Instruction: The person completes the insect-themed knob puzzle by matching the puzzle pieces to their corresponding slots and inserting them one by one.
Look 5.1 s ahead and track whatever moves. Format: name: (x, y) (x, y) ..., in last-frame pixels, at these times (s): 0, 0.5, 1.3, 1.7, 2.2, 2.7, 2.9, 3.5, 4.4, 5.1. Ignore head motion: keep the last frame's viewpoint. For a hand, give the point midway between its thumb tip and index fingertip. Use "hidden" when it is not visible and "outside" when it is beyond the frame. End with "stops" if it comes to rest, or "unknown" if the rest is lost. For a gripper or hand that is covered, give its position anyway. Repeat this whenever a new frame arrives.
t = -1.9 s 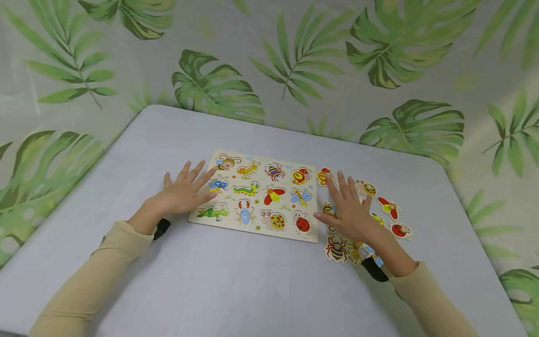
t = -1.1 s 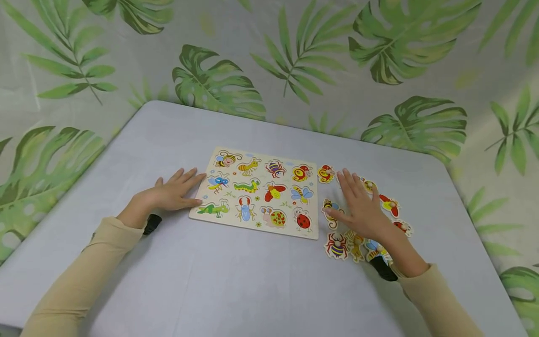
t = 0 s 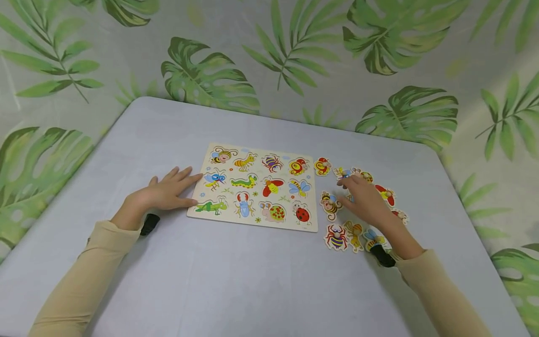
bee puzzle piece: (329, 205) (329, 205) (329, 205) (328, 202) (328, 201) (324, 203) (322, 200) (312, 195) (296, 190) (276, 177)
right hand: (340, 192) (335, 200) (331, 202) (331, 201) (332, 200) (327, 203) (325, 201) (315, 196) (299, 190) (282, 180)

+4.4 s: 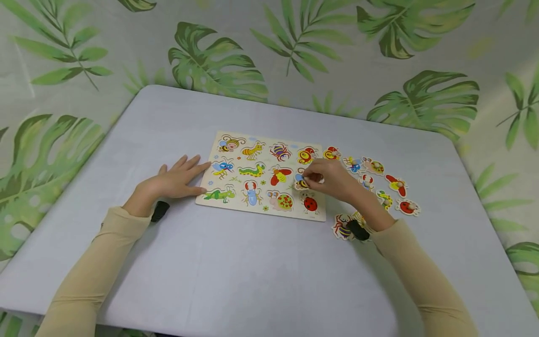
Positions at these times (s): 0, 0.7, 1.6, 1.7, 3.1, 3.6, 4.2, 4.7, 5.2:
bee puzzle piece: (304, 181) (286, 167) (262, 153) (257, 152) (230, 148) (226, 147) (225, 147) (230, 145) (230, 145)
right hand: (307, 180) (290, 170) (265, 153) (261, 151) (236, 148) (232, 147) (230, 145) (234, 142) (266, 142)

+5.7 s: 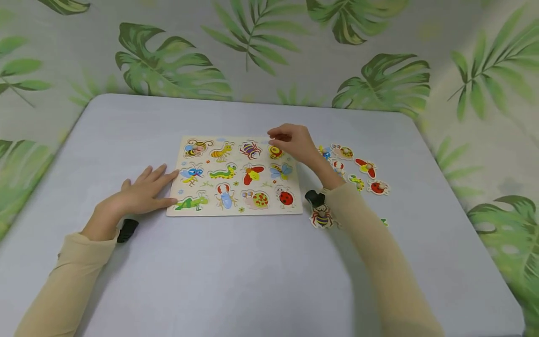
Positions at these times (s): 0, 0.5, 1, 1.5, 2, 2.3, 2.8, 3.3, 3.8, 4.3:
red-winged firefly puzzle piece: (365, 168) (365, 168) (365, 168) (365, 168) (365, 168) (366, 167) (367, 168) (365, 167) (364, 164) (352, 161)
right hand: (273, 139) (320, 140) (362, 146) (379, 155) (379, 161) (375, 164) (371, 167) (371, 167) (369, 163) (358, 160)

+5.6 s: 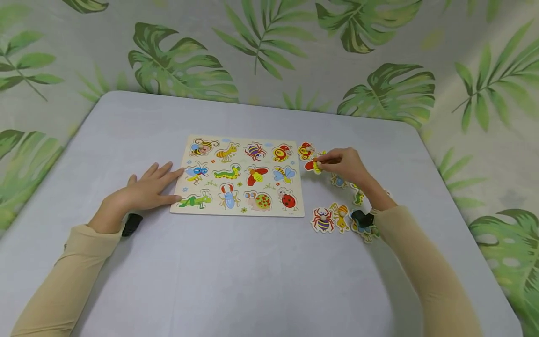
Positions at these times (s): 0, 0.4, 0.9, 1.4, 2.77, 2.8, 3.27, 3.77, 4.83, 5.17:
red-winged firefly puzzle piece: (315, 166) (301, 167) (286, 168) (279, 171) (262, 178) (261, 178) (256, 176) stops
right hand: (320, 163) (307, 163) (292, 165) (284, 167) (265, 173) (265, 173) (260, 172) (258, 171) (262, 171) (274, 168)

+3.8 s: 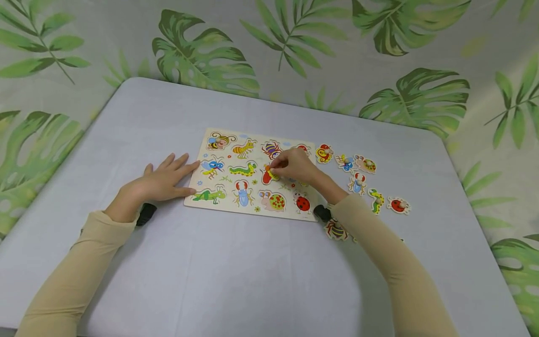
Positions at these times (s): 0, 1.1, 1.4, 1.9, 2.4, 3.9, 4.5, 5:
right hand: (275, 171) (278, 171) (291, 170) (313, 183) (331, 198) (340, 224) (339, 225) (339, 219)

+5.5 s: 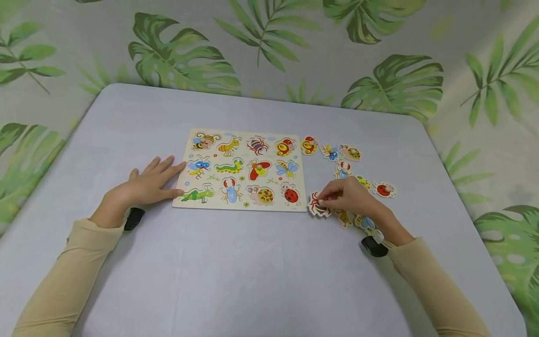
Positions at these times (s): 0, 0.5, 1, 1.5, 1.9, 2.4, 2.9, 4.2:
striped spider puzzle piece: (319, 205) (313, 199) (306, 190) (293, 180) (288, 170) (283, 162) (276, 153) (263, 148)
right hand: (322, 203) (315, 197) (307, 187) (297, 176) (292, 166) (289, 159) (284, 152) (268, 146)

